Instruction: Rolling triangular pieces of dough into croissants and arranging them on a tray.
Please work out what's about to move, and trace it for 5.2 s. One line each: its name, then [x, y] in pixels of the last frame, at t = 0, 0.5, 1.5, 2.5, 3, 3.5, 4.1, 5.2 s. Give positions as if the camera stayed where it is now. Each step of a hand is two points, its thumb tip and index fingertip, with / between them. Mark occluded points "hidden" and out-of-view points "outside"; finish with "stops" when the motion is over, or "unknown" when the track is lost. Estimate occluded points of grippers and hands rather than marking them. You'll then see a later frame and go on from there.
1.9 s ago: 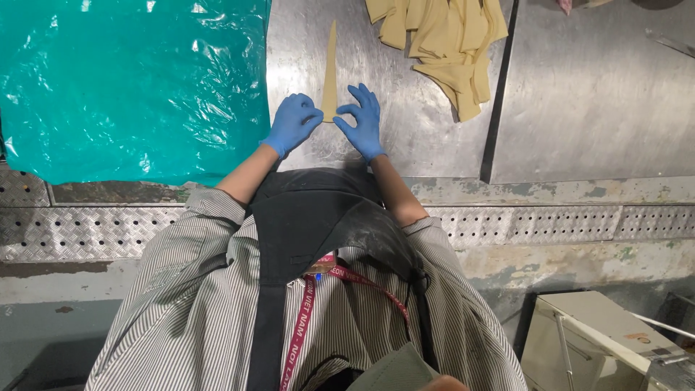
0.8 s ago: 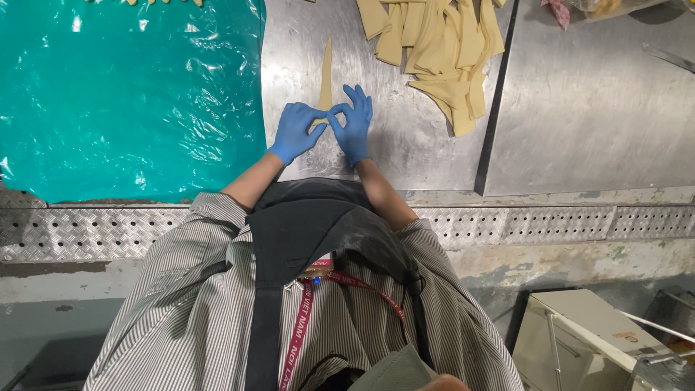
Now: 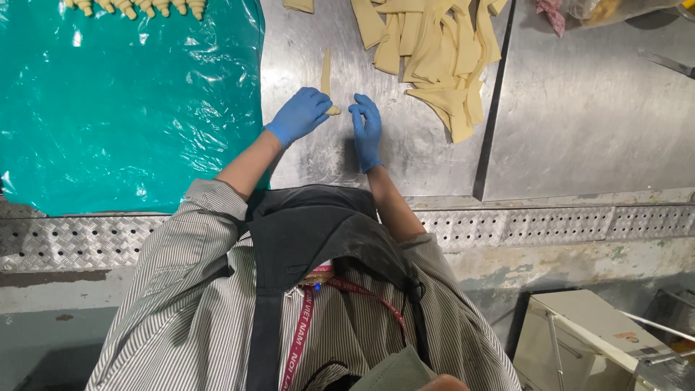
dough triangle / croissant: [327, 105] [357, 123] [376, 153] [370, 139] [286, 159] outside outside outside
left hand: [329, 120]/[332, 108] [353, 127]/[359, 114] [374, 185]/[384, 150] [368, 169]/[369, 128] [280, 193]/[280, 160] outside outside [253, 134]/[253, 124]
right hand: [354, 112]/[351, 109] [371, 135]/[366, 135] [386, 173]/[401, 160] [386, 162]/[388, 153] [293, 176]/[300, 154] [193, 93]/[194, 93] [233, 94]/[230, 96] outside

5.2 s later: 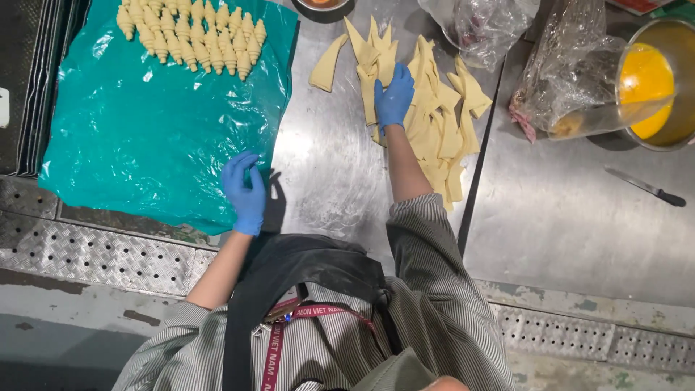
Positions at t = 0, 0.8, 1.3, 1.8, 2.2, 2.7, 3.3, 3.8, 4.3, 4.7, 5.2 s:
dough triangle / croissant: [371, 100] [342, 151] [365, 186] [361, 184] [346, 143] [367, 199] [346, 201] [335, 187] [327, 180] [326, 174] [321, 183]
flat dough triangle: hidden hidden hidden [367, 170] [427, 178] [424, 173] stops
left hand: [254, 167]/[255, 159] [337, 154]/[349, 151] [360, 183]/[369, 175] [354, 179]/[357, 167] [336, 137]/[339, 123] [371, 180]/[383, 186] [347, 217]/[351, 217] [337, 215]/[331, 224] [331, 213]/[327, 221] stops
right hand: [377, 81]/[397, 62] [345, 165]/[358, 153] [370, 188]/[374, 180] [371, 182]/[379, 167] [445, 184]/[456, 174] [370, 206]/[382, 185] [344, 200]/[341, 194] [336, 170]/[330, 167] [327, 142]/[322, 141] [323, 127]/[319, 130] [318, 127]/[318, 125]

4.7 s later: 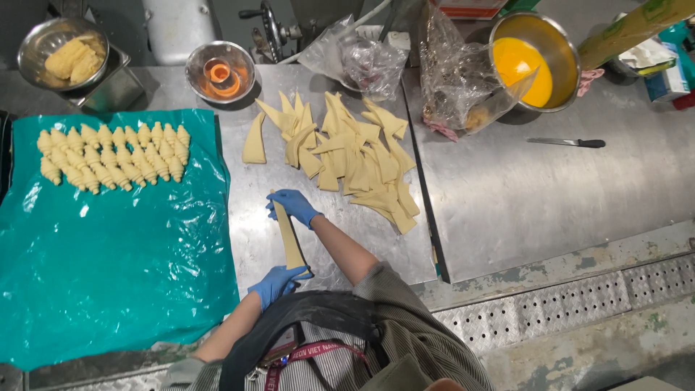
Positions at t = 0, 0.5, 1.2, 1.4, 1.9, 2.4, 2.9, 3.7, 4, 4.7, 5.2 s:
dough triangle / croissant: [289, 237] [287, 247] [290, 249] [291, 246] [290, 239] [289, 241] [288, 236] [288, 225] [290, 229] [314, 218] [339, 235]
left hand: [305, 265]/[305, 275] [304, 268]/[304, 280] [294, 283]/[279, 275] [297, 281]/[295, 274] [295, 267]/[291, 266] [289, 268]/[285, 266] [292, 260]/[289, 262] [292, 244]/[289, 241] [294, 253]/[297, 247] [305, 216]/[308, 205] [331, 234]/[339, 221]
right hand: [270, 195]/[267, 199] [265, 197]/[265, 195] [315, 263]/[309, 256] [305, 278]/[301, 267] [300, 264]/[303, 261] [303, 262]/[305, 258] [296, 260]/[302, 257] [297, 241]/[298, 239] [299, 232]/[301, 231] [330, 221]/[318, 214] [359, 236]/[357, 230]

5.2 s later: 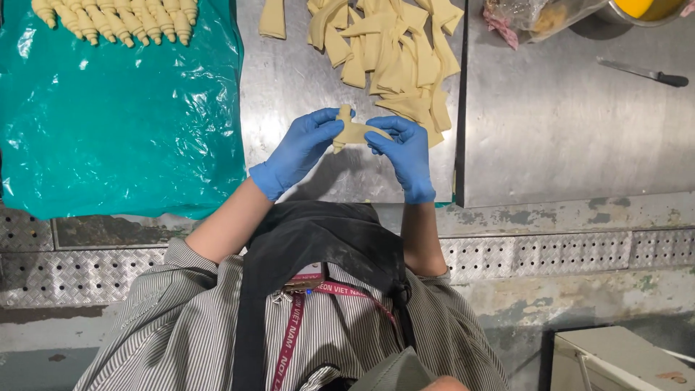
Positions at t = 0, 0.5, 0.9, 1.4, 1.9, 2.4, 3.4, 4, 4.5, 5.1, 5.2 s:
dough triangle / croissant: [346, 129] [366, 146] [361, 142] [328, 122] [266, 115] [149, 73] [28, 23] [40, 20] stops
dough triangle / croissant: [337, 49] [337, 49] [337, 49] [337, 49] [337, 49] [337, 49] [337, 49] [325, 43] [329, 82] [303, 88] [293, 88]
flat dough triangle: hidden hidden hidden hidden hidden hidden hidden hidden [334, 74] [371, 103] [393, 111]
left hand: [338, 125]/[349, 113] [370, 152]/[378, 132] [360, 152]/[365, 122] [332, 143]/[334, 114] [262, 127]/[268, 106] [140, 76]/[156, 68] [28, 17]/outside [262, 62]/[257, 38] [312, 85]/[316, 72] [284, 86]/[293, 85] [274, 88]/[283, 87]
right hand: [368, 135]/[367, 128] [384, 153]/[387, 143] [383, 153]/[390, 138] [347, 134]/[351, 120] [285, 125]/[282, 116] [221, 99]/[230, 101] [273, 115]/[267, 125] [308, 33]/[324, 48] [326, 83]/[331, 95] [396, 102]/[393, 113] [413, 111]/[406, 124]

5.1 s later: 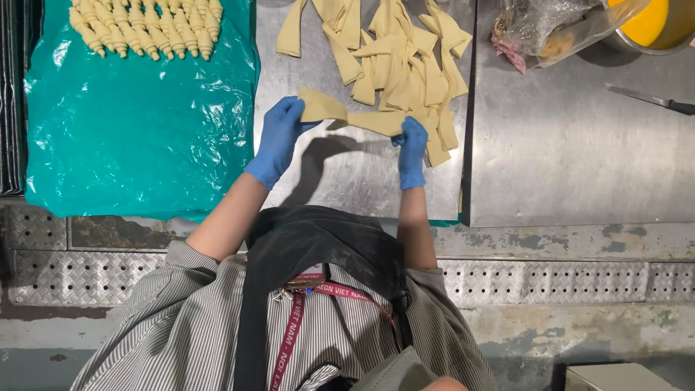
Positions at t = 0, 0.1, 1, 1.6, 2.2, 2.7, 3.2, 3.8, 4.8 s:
dough triangle / croissant: [320, 106] [311, 106] [413, 197] [424, 235] [339, 168] [319, 153] [320, 157] [321, 150] [323, 144]
flat dough triangle: [382, 122] [403, 130] hidden hidden hidden hidden hidden hidden hidden
left hand: [304, 103]/[312, 103] [295, 105]/[302, 104] [410, 222]/[415, 218] [420, 252]/[420, 254] [345, 197]/[349, 200] [330, 184]/[333, 193] [335, 184]/[329, 202] [324, 191]/[321, 177] [318, 171]/[318, 169]
right hand: [406, 122]/[403, 132] [422, 131]/[415, 143] [405, 206]/[405, 185] [438, 226]/[433, 214] [336, 125]/[327, 123] [307, 95]/[304, 100] [305, 99]/[306, 82] [330, 187]/[331, 175] [327, 174]/[330, 170]

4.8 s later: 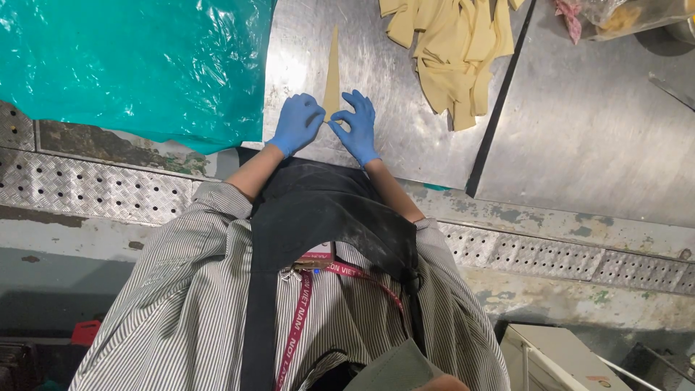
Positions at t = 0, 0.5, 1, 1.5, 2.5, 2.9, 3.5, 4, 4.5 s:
dough triangle / croissant: [332, 87] [333, 83] [333, 70] [335, 73] [386, 100] [410, 111] [424, 111] [400, 98] [369, 89]
left hand: [323, 117]/[322, 114] [331, 110]/[326, 102] [330, 94]/[327, 80] [333, 87]/[337, 81] [383, 95]/[394, 89] [408, 116]/[419, 98] [422, 126]/[432, 101] [397, 117]/[402, 81] [355, 79]/[376, 79]
right hand: [331, 122]/[335, 118] [336, 108]/[341, 105] [333, 97]/[339, 93] [351, 84]/[354, 78] [391, 111]/[386, 116] [424, 125]/[426, 114] [428, 130]/[440, 117] [415, 119]/[416, 107] [369, 101]/[386, 95]

